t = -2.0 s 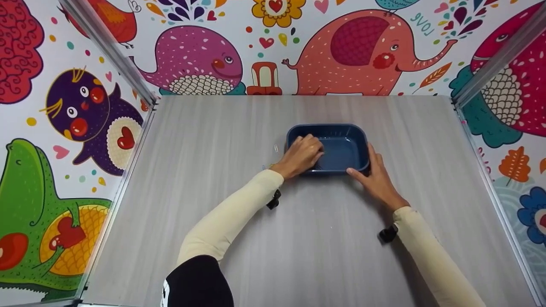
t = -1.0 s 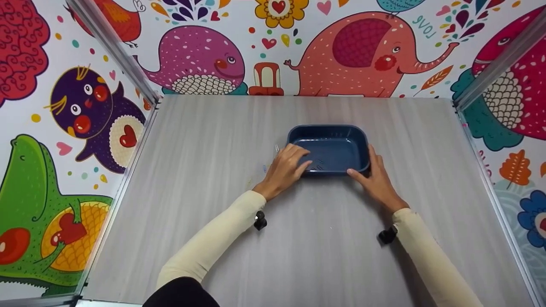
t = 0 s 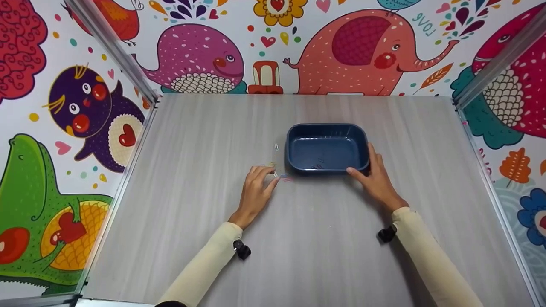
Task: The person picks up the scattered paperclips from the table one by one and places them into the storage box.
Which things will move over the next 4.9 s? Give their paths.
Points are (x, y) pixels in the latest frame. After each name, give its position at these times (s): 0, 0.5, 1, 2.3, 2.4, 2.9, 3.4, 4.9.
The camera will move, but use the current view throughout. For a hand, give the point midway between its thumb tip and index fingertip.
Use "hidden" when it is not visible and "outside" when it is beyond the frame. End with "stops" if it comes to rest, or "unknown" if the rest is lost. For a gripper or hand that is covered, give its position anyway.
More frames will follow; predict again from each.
left hand: (277, 178) (267, 182) (261, 182) (250, 185) (249, 185) (250, 185) (249, 184) (259, 173)

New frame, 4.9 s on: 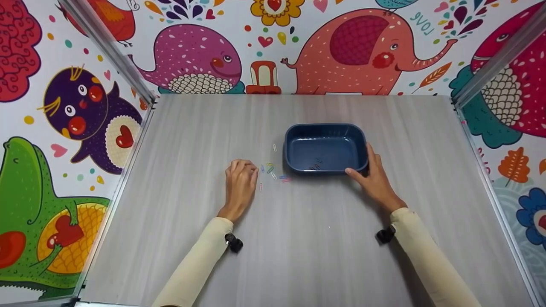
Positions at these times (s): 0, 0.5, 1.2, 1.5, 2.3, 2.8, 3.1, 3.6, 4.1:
yellow paperclip: hidden (267, 165) (280, 155) (292, 151) (310, 147) (317, 149) (320, 151) (324, 151) (318, 157)
left hand: (257, 174) (265, 169) (280, 159) (289, 156) (307, 150) (314, 151) (317, 152) stops

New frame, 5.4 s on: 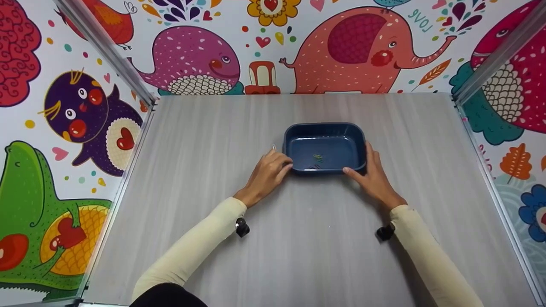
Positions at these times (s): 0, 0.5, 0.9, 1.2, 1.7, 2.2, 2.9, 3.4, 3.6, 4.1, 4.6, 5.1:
yellow paperclip: hidden hidden (270, 165) (270, 165) (270, 165) (271, 164) (271, 163) (271, 162) (271, 161) (275, 157) (283, 154) (292, 153)
left hand: (292, 168) (278, 176) (270, 172) (268, 169) (268, 166) (269, 167) (269, 166) (268, 164) (268, 165) (272, 163) (279, 161) (288, 159)

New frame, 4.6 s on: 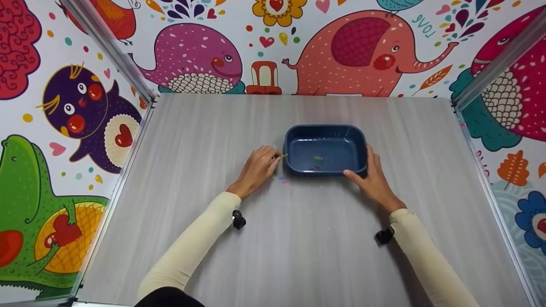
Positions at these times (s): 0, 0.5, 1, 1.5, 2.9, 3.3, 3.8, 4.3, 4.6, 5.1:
yellow paperclip: (284, 155) (294, 154) (305, 154) (313, 155) (325, 154) stops
left hand: (280, 161) (289, 160) (301, 159) (310, 159) (322, 154) (322, 159) (321, 169) (309, 172) (299, 168) (280, 167)

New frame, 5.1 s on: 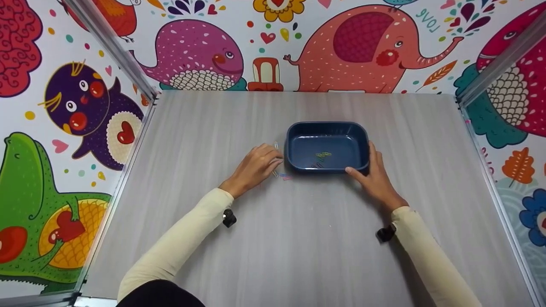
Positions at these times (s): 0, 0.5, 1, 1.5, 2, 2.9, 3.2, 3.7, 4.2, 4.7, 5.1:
blue paperclip: (263, 164) (263, 164) (263, 164) (262, 164) (262, 164) (261, 161) (263, 160) (274, 162) (287, 161) (301, 160) (311, 161)
left hand: (281, 164) (266, 166) (262, 167) (263, 167) (263, 168) (259, 166) (261, 164) (273, 164) (284, 164) (298, 164) (308, 165)

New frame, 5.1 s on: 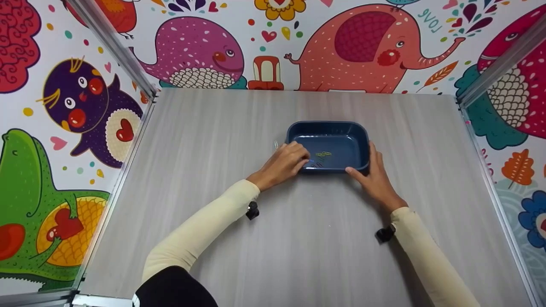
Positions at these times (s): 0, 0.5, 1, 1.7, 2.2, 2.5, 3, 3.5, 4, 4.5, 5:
blue paperclip: (311, 160) (318, 159) (324, 156) (325, 154) (324, 156) stops
left hand: (308, 164) (314, 165) (322, 160) (325, 154) (323, 158) (320, 164) (309, 170) (289, 172) (274, 177) (270, 173) (269, 171)

